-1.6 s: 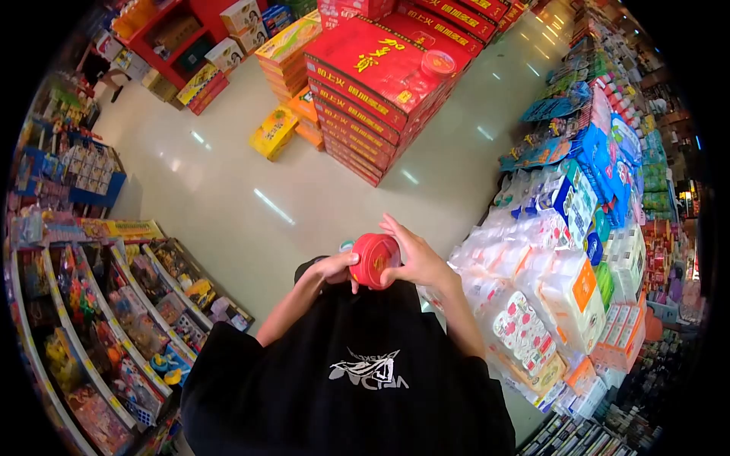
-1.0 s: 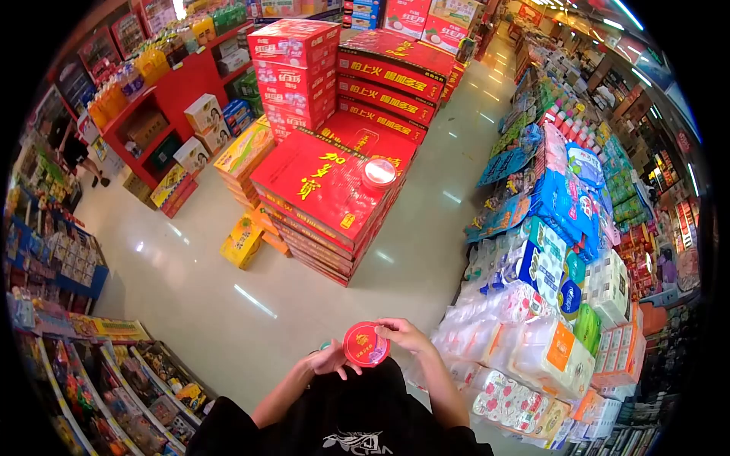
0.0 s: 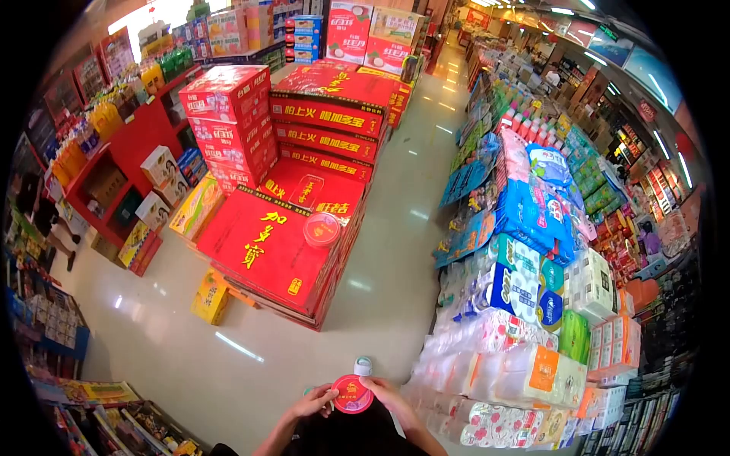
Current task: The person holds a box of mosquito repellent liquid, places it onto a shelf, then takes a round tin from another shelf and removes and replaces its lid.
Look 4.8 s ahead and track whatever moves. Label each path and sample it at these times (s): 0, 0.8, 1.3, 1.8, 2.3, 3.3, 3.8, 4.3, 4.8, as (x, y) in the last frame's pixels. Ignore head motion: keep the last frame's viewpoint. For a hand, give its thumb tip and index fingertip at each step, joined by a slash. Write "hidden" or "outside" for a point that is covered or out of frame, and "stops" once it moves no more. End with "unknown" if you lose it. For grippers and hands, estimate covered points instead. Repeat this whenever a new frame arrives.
round red tin: (351, 393) (348, 399) (340, 405) (334, 405) (315, 396) (325, 260) (323, 229) (320, 223) (317, 223)
left hand: (337, 392)/(341, 390) (334, 407)/(334, 399) (325, 415)/(326, 406) (318, 413)/(319, 403) (302, 402)/(303, 389) (315, 263)/(310, 255) (314, 235)/(302, 234) (309, 228)/(300, 226) (307, 227)/(301, 227)
right hand: (362, 379)/(355, 382) (366, 392)/(356, 391) (353, 411)/(350, 403) (346, 409)/(342, 400) (327, 397)/(325, 388) (337, 258)/(343, 252) (333, 228)/(341, 227) (330, 221)/(339, 219) (326, 220)/(334, 222)

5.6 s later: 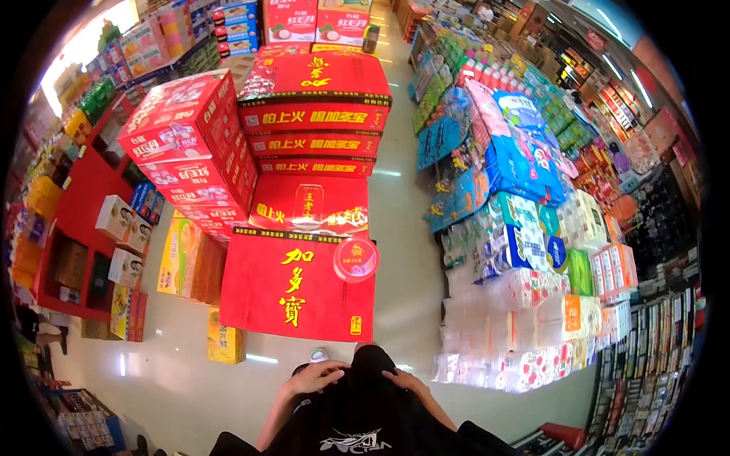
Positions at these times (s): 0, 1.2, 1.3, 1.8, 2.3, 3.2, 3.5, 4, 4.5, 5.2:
left hand: (342, 373)/(347, 366) (464, 454)/(468, 438) outside/(478, 443) outside outside outside outside outside outside outside
right hand: (381, 377)/(394, 367) (459, 440)/(467, 432) (468, 446)/(475, 437) outside outside outside outside outside outside outside

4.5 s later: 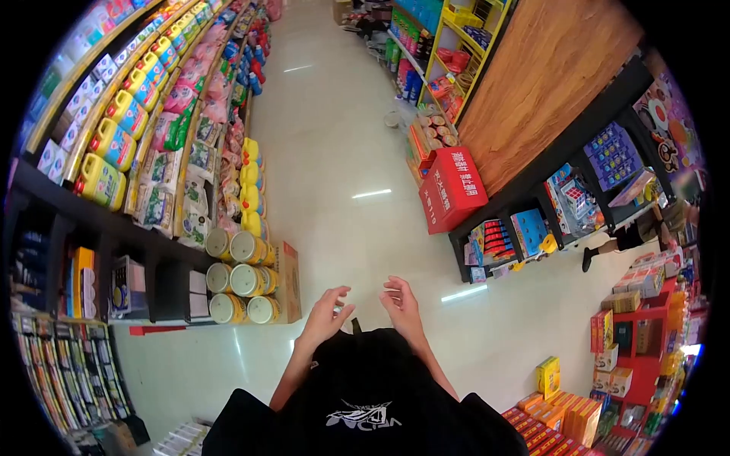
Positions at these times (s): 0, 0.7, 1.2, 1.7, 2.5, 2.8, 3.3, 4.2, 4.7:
left hand: (353, 309)/(348, 289) (320, 321)/(326, 316) (323, 281)/(320, 271) (361, 269)/(362, 260) (427, 216)/(427, 210) (434, 214)/(429, 215) (420, 188)/(418, 187) (364, 118)/(365, 118) (387, 90)/(386, 88)
right hand: (381, 297)/(390, 279) (348, 297)/(356, 283) (339, 299)/(345, 282) (374, 274)/(377, 266) (441, 232)/(442, 229) (440, 225)/(439, 221) (433, 205)/(432, 202) (376, 134)/(377, 130) (396, 104)/(399, 105)

